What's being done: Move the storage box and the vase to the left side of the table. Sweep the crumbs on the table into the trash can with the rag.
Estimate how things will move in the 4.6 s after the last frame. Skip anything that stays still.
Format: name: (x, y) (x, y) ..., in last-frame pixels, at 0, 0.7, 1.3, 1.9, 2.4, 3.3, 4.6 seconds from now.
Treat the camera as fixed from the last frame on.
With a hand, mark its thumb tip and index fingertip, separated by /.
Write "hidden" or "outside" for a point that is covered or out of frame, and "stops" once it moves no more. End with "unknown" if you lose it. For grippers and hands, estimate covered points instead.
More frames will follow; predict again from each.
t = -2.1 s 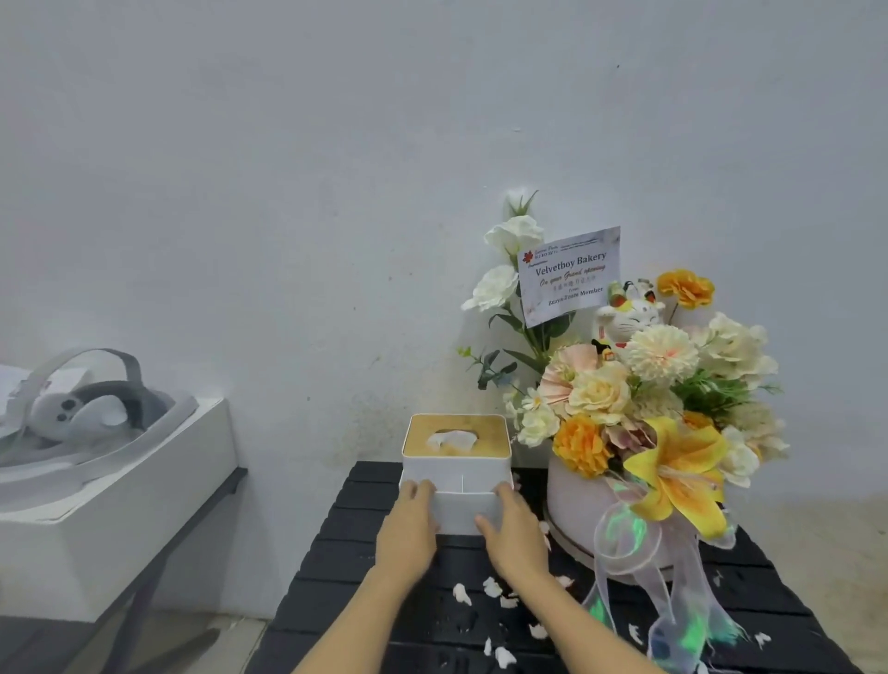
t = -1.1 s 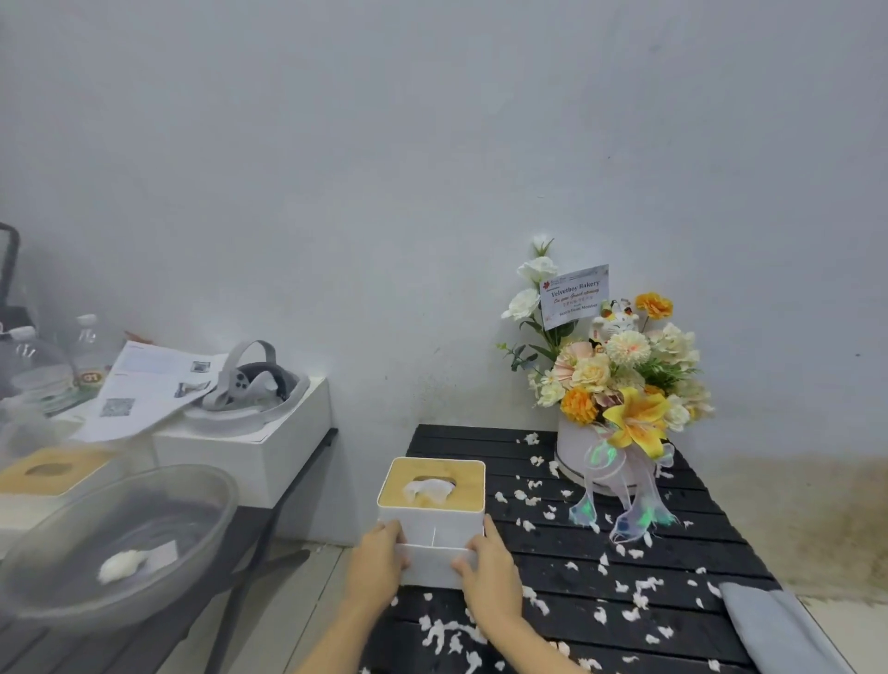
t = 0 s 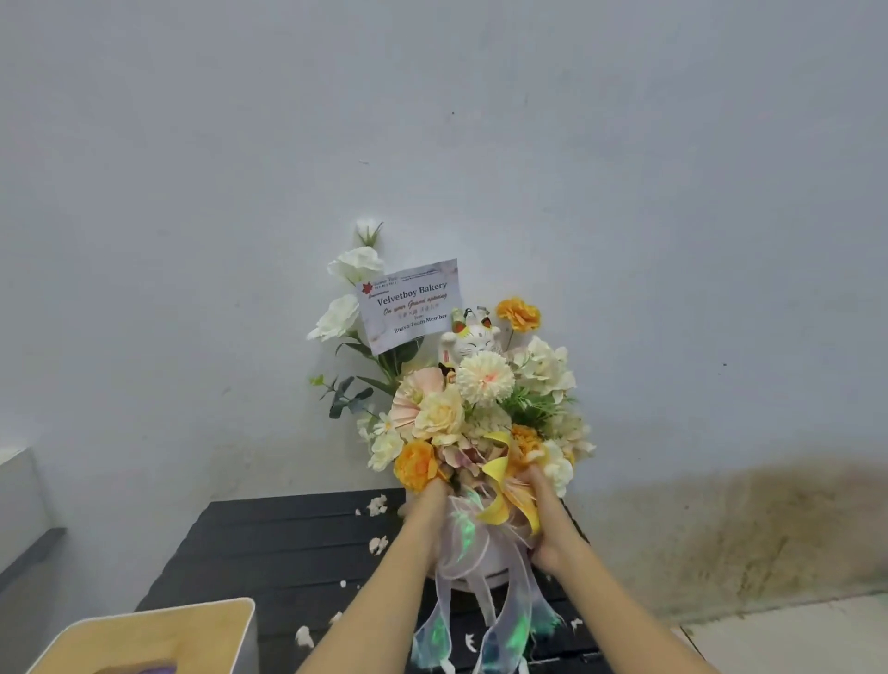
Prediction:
white tissue storage box with wooden lid: (153, 642) (153, 642) (153, 642) (153, 642) outside outside outside
vase of flowers with card: (472, 438) (437, 345) (242, 404) (226, 440) (208, 447) stops
left hand: (455, 495)/(444, 505) (415, 411)/(430, 414) (224, 472)/(241, 480) (192, 502)/(178, 523) outside (186, 605)/(173, 560) outside
right hand: (513, 469)/(496, 486) (477, 384)/(459, 397) (277, 441)/(279, 458) (259, 487)/(330, 492) outside/(235, 648) (241, 644)/(321, 591) outside

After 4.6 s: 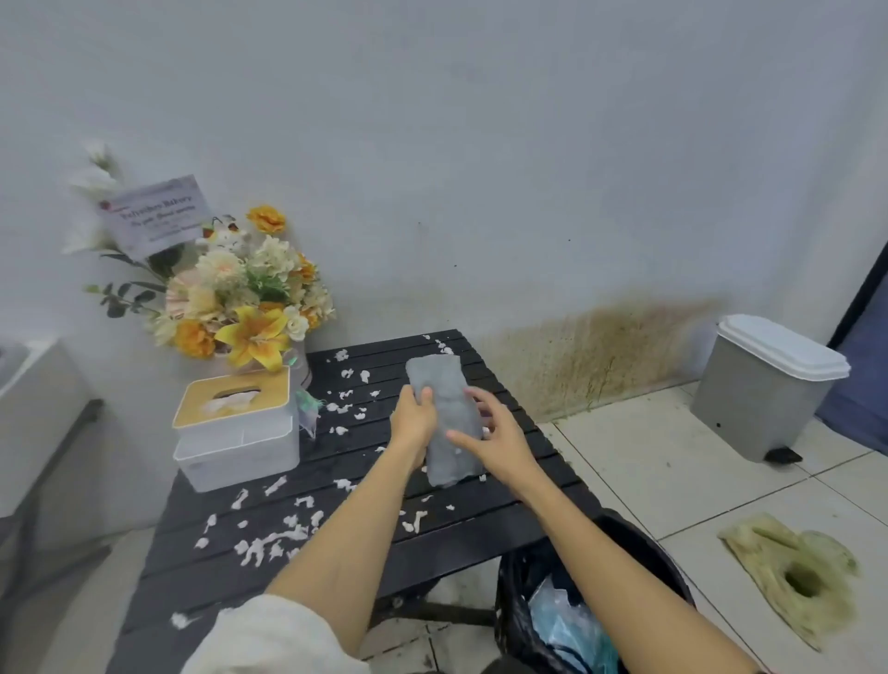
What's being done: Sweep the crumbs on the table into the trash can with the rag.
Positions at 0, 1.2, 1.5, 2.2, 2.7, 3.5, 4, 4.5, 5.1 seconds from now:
gray rag: (445, 417) (253, 516) (251, 510) (279, 507) (301, 502) (351, 519) (291, 511) (431, 477) (417, 492)
white crumbs: (291, 528) (306, 525) (326, 527) (336, 525) (341, 535) (396, 501) (410, 496) (466, 495) (468, 490)
left hand: (423, 388)/(426, 400) (281, 529)/(253, 506) (245, 491)/(252, 475) (262, 490)/(269, 490) (311, 514)/(310, 484) (370, 524)/(353, 493) (311, 510)/(291, 494) (421, 463)/(434, 461) (436, 489)/(415, 473)
right hand: (446, 433)/(460, 396) (367, 491)/(357, 474) (360, 494)/(352, 474) (348, 483)/(341, 467) (347, 478)/(338, 464) (453, 471)/(445, 457) (496, 493)/(494, 473) stops

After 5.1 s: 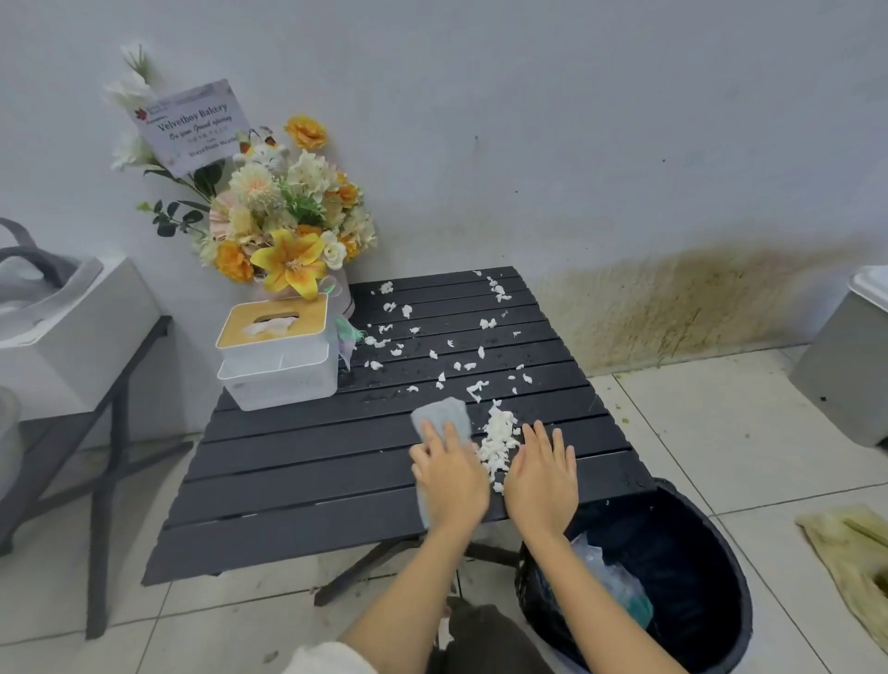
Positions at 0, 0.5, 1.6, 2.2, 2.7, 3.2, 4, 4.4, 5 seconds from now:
gray rag: (441, 438) (360, 423) (555, 425) (659, 461) (552, 425) (662, 452) (626, 446) (512, 428) (551, 419)
white crumbs: (498, 442) (498, 446) (594, 458) (611, 599) (611, 599) (611, 599) (611, 599) hidden hidden
left hand: (462, 437)/(442, 418) (374, 429)/(366, 426) (474, 431)/(478, 415) (493, 440)/(496, 423) (478, 440)/(480, 435) (483, 435)/(477, 443) (479, 431)/(476, 441) (456, 447)/(462, 427) (396, 442)/(418, 415)
right hand: (526, 447)/(528, 430) (522, 452)/(528, 425) (547, 442)/(544, 396) (659, 486)/(657, 434) (548, 442)/(538, 404) (671, 460)/(679, 429) (636, 443)/(641, 416) (494, 429)/(493, 402) (553, 409)/(554, 384)

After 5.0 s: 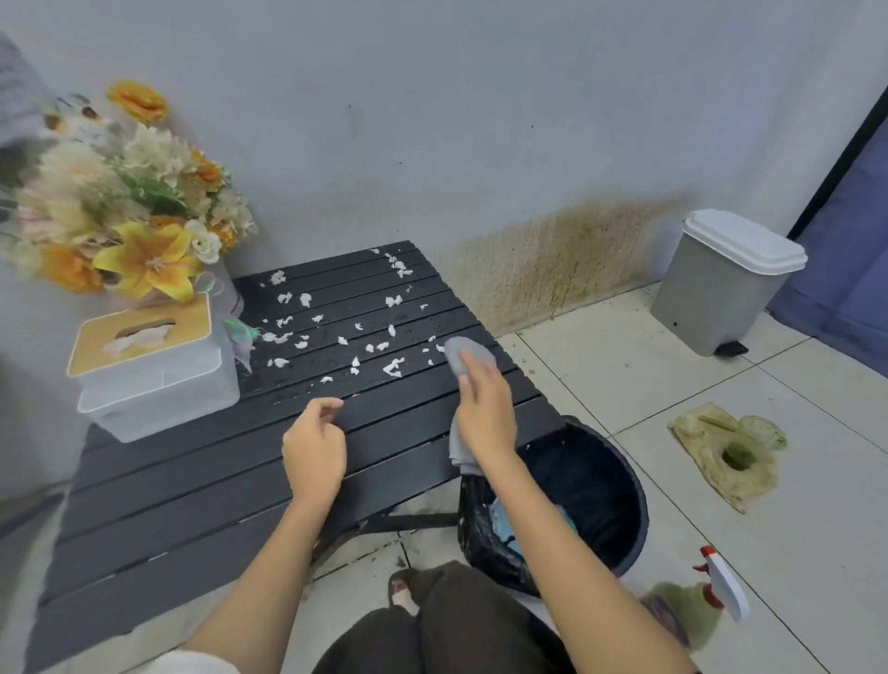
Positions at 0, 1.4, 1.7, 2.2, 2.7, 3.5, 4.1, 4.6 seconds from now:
gray rag: (469, 382) (398, 362) (336, 351) (431, 359) (400, 349) (483, 332) (467, 354) (332, 395)
white crumbs: hidden (419, 366) (435, 371) (439, 372) (440, 371) (457, 383) (458, 406) (462, 400)
left hand: (318, 436)/(337, 404) (395, 380)/(392, 351) (326, 359)/(319, 336) (413, 356)/(428, 336) (407, 367)/(398, 339) (469, 336)/(486, 321) (458, 354)/(472, 337) (335, 416)/(335, 394)
right hand: (469, 372)/(466, 348) (460, 374)/(464, 354) (467, 368)/(459, 355) (476, 386)/(459, 356) (498, 362)/(493, 348) (511, 360)/(502, 341) (514, 370)/(500, 347) (512, 398)/(499, 374)

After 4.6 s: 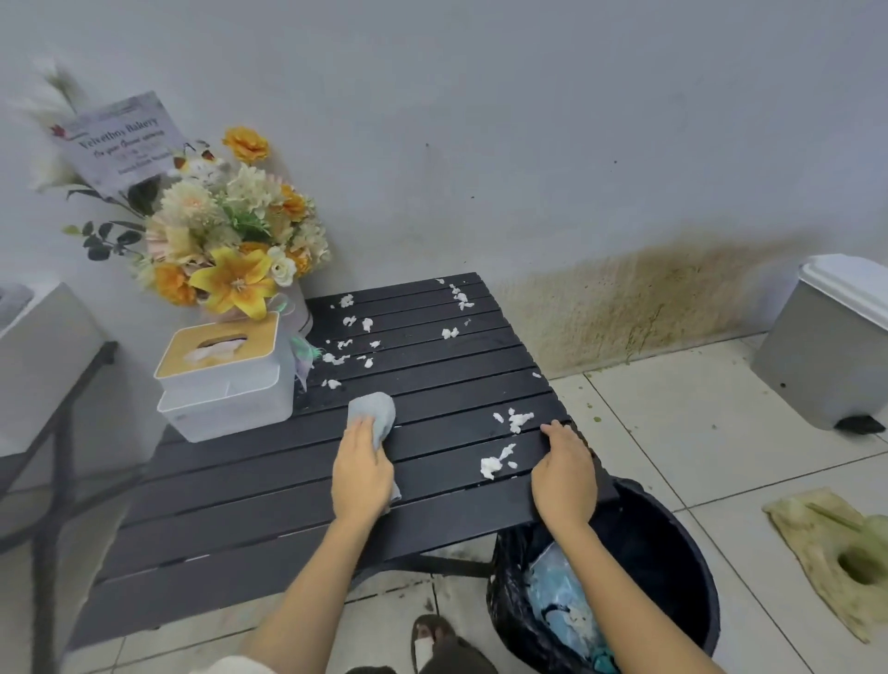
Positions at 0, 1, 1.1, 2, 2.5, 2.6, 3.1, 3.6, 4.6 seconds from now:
gray rag: (372, 424) (517, 368) (530, 372) (495, 413) (569, 435) (603, 452) (525, 408) (512, 410) (610, 417)
white crumbs: (502, 445) (502, 445) (502, 445) (513, 451) (590, 491) (591, 506) (602, 597) stops
left hand: (371, 446)/(375, 423) (512, 365)/(523, 347) (519, 368)/(540, 355) (431, 415)/(446, 401) (446, 435)/(456, 418) (447, 436)/(456, 418) (438, 441)/(446, 423) stops
right hand: (558, 455)/(547, 424) (556, 429)/(559, 440) (558, 430)/(559, 441) (433, 445)/(460, 425) (543, 472)/(565, 419) (576, 494)/(597, 436) (499, 427)/(498, 400) (474, 436)/(486, 397) (582, 472)/(590, 410)

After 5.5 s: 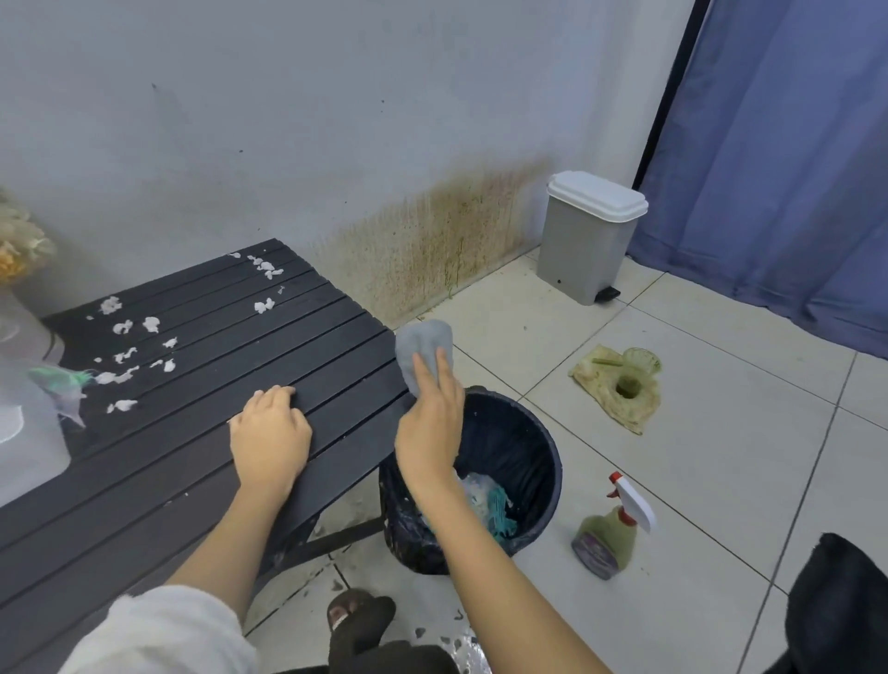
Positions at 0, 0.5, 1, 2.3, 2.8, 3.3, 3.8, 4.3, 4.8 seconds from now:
gray rag: (425, 354) (340, 361) (190, 356) (107, 356) (88, 388) (154, 383) stops
left hand: (283, 417)/(285, 400) (263, 417)/(254, 387) (162, 384)/(174, 373) (133, 372)/(100, 348) (120, 379)/(55, 377) (84, 373)/(85, 342) (32, 337)/(40, 339) outside (53, 339)/(41, 327)
right hand: (428, 408)/(418, 350) (358, 396)/(339, 362) (192, 371)/(188, 352) (251, 357)/(258, 332) (250, 357)/(252, 336) (249, 356)/(252, 336) (249, 360)/(252, 339) stops

